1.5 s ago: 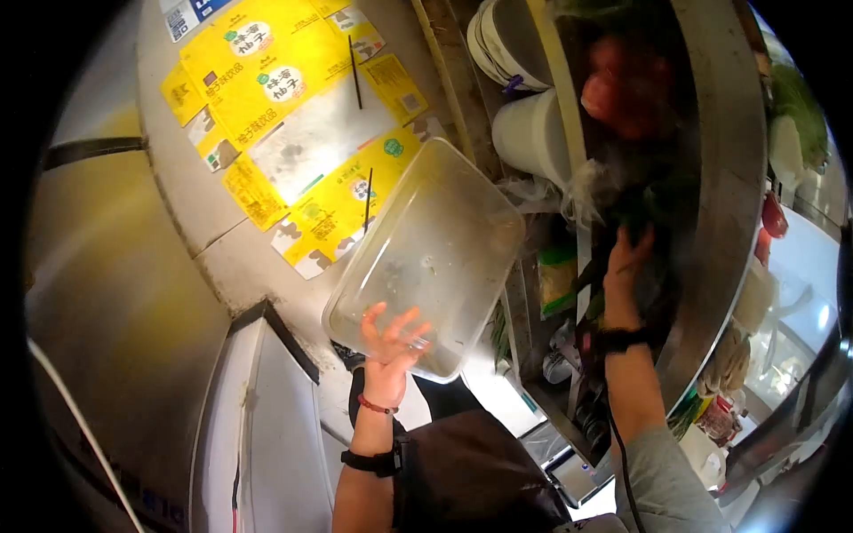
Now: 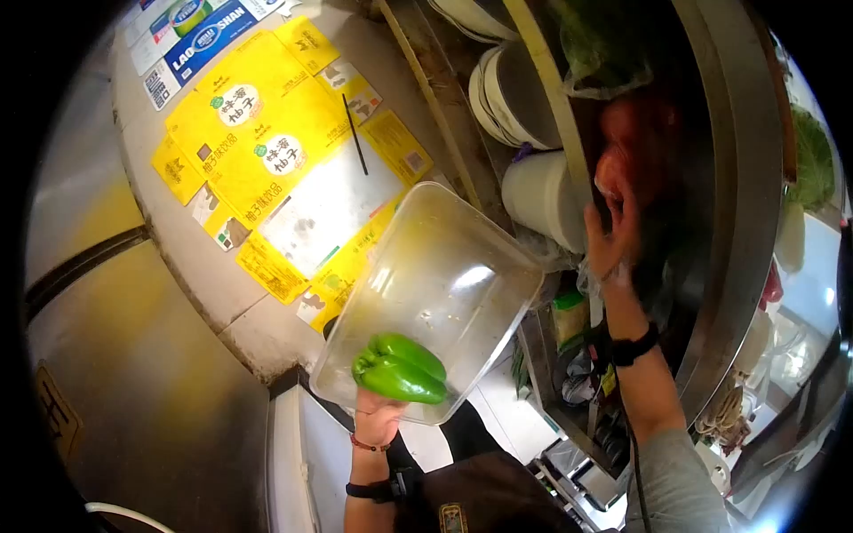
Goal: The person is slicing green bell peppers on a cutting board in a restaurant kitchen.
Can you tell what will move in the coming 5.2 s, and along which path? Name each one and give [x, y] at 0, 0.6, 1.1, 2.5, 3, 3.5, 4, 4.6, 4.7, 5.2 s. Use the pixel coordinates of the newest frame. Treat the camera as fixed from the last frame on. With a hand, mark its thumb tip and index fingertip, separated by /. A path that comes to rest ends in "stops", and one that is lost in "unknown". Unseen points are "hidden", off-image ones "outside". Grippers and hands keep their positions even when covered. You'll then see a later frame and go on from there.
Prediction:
clear plastic tub: [429, 301] [405, 284] [391, 283] [360, 314] [218, 374] [340, 335] [450, 363] [398, 333] [398, 334] [394, 328]
glossy green bell pepper: [400, 369] [376, 357] [365, 355] [343, 383] [251, 435] [337, 473] [418, 442] [380, 397] [377, 397] [375, 390]
plastic bag of long green peppers: [600, 47] [576, 42] [574, 52] [487, 153] [575, 426] hidden [781, 244] [793, 274] stops
left hand: [406, 407]/[386, 359] [382, 398]/[359, 350] [373, 395]/[355, 353] [360, 425]/[332, 382] [299, 475]/[238, 443] [388, 527]/[285, 480] [434, 496]/[379, 437] [393, 443]/[353, 396] [388, 441]/[355, 395] [390, 425]/[364, 386]
right hand: [588, 206]/[616, 175] [580, 120]/[593, 107] [622, 144]/[616, 132] [580, 164]/[569, 131] [737, 395]/[720, 372] unknown

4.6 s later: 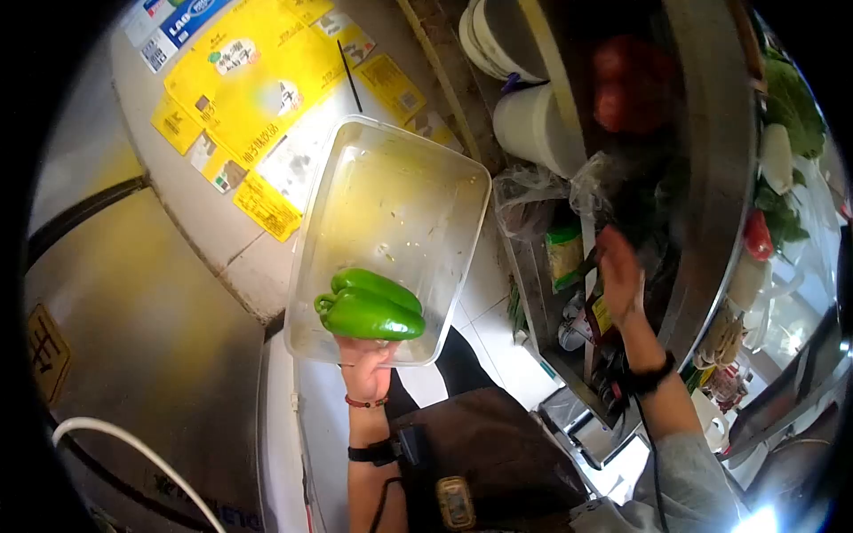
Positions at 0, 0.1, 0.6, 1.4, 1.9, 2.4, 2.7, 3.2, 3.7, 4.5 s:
clear plastic tub: [389, 240] [389, 244] [386, 243] [466, 265] [717, 347] hidden hidden hidden hidden [264, 24]
glossy green bell pepper: [371, 306] [367, 309] [366, 305] [382, 383] [634, 448] [801, 341] [798, 258] hidden hidden hidden
long light green bell pepper: hidden hidden hidden [587, 418] outside [797, 356] hidden hidden hidden hidden
dark green bell pepper: hidden hidden hidden [610, 458] outside [773, 401] hidden hidden hidden hidden
left hand: [383, 356]/[343, 307] [379, 355]/[346, 309] [381, 340]/[356, 302] [397, 462]/[336, 366] [600, 513]/[614, 456] unknown
right hand: [603, 258]/[607, 236] [616, 204]/[629, 189] [645, 202]/[652, 192] [604, 459]/[593, 404] outside/[672, 525] [782, 399]/[786, 356] [797, 271]/[785, 260] unknown

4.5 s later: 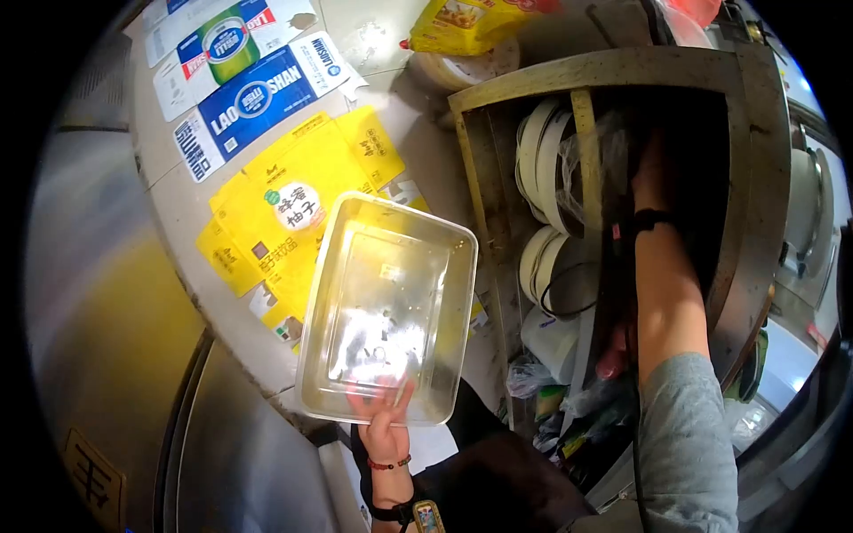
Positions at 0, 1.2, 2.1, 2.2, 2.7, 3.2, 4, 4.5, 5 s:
clear plastic tub: [386, 309] [328, 407] hidden hidden hidden hidden hidden hidden [765, 79]
plastic bag of tomatoes: hidden [528, 405] [744, 303] [745, 301] [756, 315] [766, 305] stops
left hand: [394, 409]/[355, 369] [355, 496]/[304, 466] unknown
right hand: [646, 143]/[659, 127] [652, 438]/[664, 437] [794, 334]/[792, 325] [795, 334]/[792, 324] [801, 329]/[799, 319] unknown

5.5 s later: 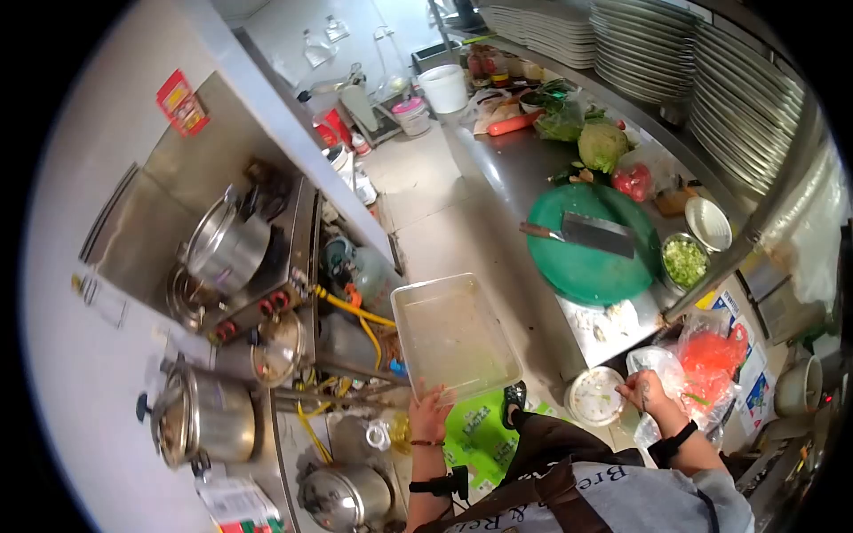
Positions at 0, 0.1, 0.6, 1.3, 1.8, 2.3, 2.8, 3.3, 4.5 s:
clear plastic tub: [454, 337] [452, 310] [451, 189] [514, 160] [514, 148] stops
long light green bell pepper: hidden hidden hidden [556, 106] [541, 98] [521, 89] [504, 123] [528, 166] [531, 194]
left hand: [436, 394]/[421, 379] [426, 356]/[413, 343] [409, 210]/[411, 202] [477, 151]/[476, 143] [561, 115]/[557, 104] [517, 94]/[521, 74] [490, 124]/[518, 109] [518, 162]/[544, 150] [528, 181]/[548, 175]
right hand: [620, 389]/[628, 391] [606, 363]/[607, 360] [562, 270]/[559, 263] [540, 225]/[548, 230] [550, 240]/[572, 236] [515, 104]/[547, 107] [495, 113]/[513, 119] [522, 155]/[543, 158] [533, 186]/[547, 188]

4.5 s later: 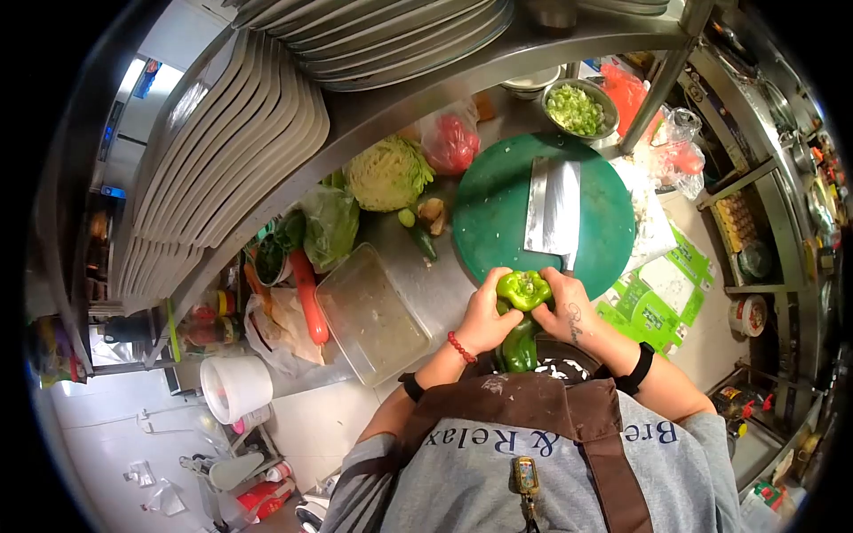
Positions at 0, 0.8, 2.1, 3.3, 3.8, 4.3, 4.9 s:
glossy green bell pepper: hidden hidden hidden hidden [498, 317] [651, 360] [645, 325]
long light green bell pepper: [521, 304] [527, 295] [496, 211] stops
pale pepper core with stem: hidden [558, 266] [596, 235] hidden hidden hidden hidden
left hand: [519, 309]/[513, 273] [543, 306]/[531, 261] [571, 250]/[574, 237] [294, 241]/[276, 230] [500, 365]/[496, 313] [625, 368]/[671, 334] [637, 330]/[653, 306]
right hand: [537, 302]/[540, 278] [558, 279]/[560, 255] [608, 226]/[594, 225] [541, 272]/[542, 252] [493, 342]/[491, 274] [656, 368]/[658, 326] [641, 321]/[657, 290]

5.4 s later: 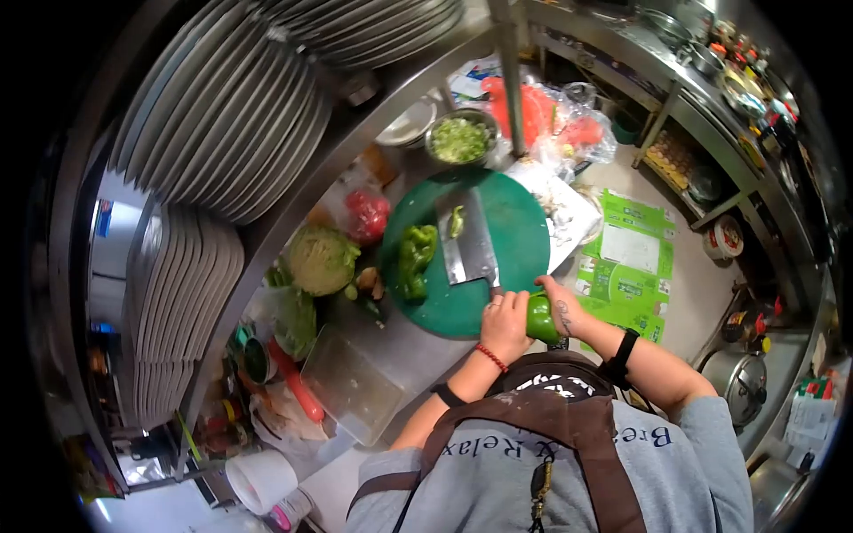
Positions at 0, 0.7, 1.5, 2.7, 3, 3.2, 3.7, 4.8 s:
glossy green bell pepper: [540, 317] [520, 241] [541, 173] [445, 251] [450, 250] [452, 252] [443, 258] [445, 259]
steel cleaver with wooden handle: [467, 239] [467, 239] [467, 239] [488, 203] [485, 213] [487, 214] [472, 240] [450, 235]
pale pepper core with stem: hidden [541, 228] [574, 116] hidden hidden hidden hidden hidden
left hand: [530, 330]/[527, 297] [520, 266]/[503, 226] [553, 174]/[529, 170] [461, 269]/[429, 236] [465, 267]/[430, 235] [466, 268]/[428, 235] [458, 269]/[438, 253] [448, 267]/[447, 253]
right hand: [538, 311]/[538, 279] [531, 238]/[537, 212] [592, 108]/[570, 108] [530, 234]/[516, 211] [540, 228]/[526, 209] [538, 224]/[528, 210] [527, 235]/[520, 230] [497, 227]/[502, 221]

